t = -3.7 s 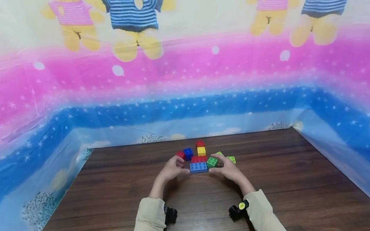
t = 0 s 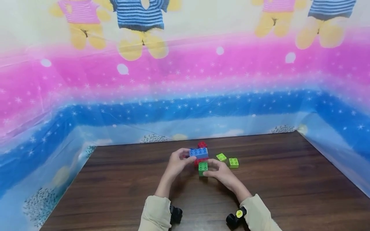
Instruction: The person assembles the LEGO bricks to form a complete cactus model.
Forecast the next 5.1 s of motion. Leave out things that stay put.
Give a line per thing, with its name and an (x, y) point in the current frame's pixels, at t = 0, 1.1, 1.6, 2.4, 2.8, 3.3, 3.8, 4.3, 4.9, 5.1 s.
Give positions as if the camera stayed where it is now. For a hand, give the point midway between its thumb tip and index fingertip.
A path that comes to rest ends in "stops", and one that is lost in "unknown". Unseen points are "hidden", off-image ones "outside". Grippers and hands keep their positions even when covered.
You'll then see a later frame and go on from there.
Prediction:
green square brick: (203, 168) (200, 172) (200, 174) (199, 177) stops
long light blue brick: (199, 153) (201, 159) (203, 163) (203, 167) stops
left hand: (190, 152) (192, 157) (194, 161) (194, 165) stops

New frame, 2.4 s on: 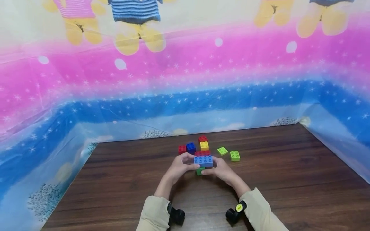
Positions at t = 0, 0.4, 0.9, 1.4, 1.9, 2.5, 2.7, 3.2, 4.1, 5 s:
right hand: (198, 161) (198, 161) (198, 161) (198, 161) (199, 157) (199, 158) (198, 158) (205, 150) (229, 145) (226, 151)

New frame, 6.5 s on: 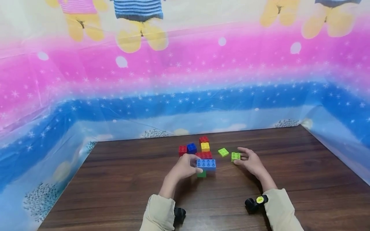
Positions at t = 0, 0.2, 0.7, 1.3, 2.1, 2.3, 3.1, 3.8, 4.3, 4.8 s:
lime green square brick: (236, 157) (236, 157) (236, 155) (236, 150) (206, 151) (202, 157) (201, 158) stops
right hand: (230, 153) (230, 154) (230, 152) (230, 147) (201, 150) (197, 154) (196, 155) stops

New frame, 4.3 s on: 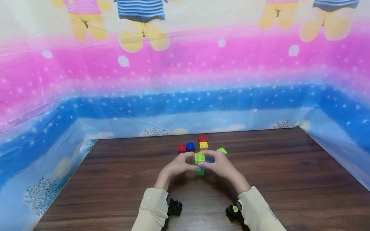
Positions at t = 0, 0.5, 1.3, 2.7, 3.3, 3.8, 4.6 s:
right hand: (195, 156) (194, 156) (194, 156) (195, 157) (195, 157) (194, 158) (207, 147)

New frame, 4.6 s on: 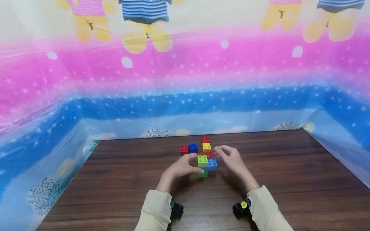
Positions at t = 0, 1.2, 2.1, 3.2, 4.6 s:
right hand: (210, 148) (220, 147) (219, 149) (221, 149) (218, 147)

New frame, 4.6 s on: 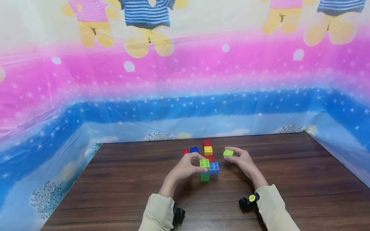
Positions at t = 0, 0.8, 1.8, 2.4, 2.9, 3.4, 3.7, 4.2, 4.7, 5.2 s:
thin lime green square brick: (228, 153) (221, 157) (219, 162) stops
right hand: (220, 150) (213, 155) (210, 161) stops

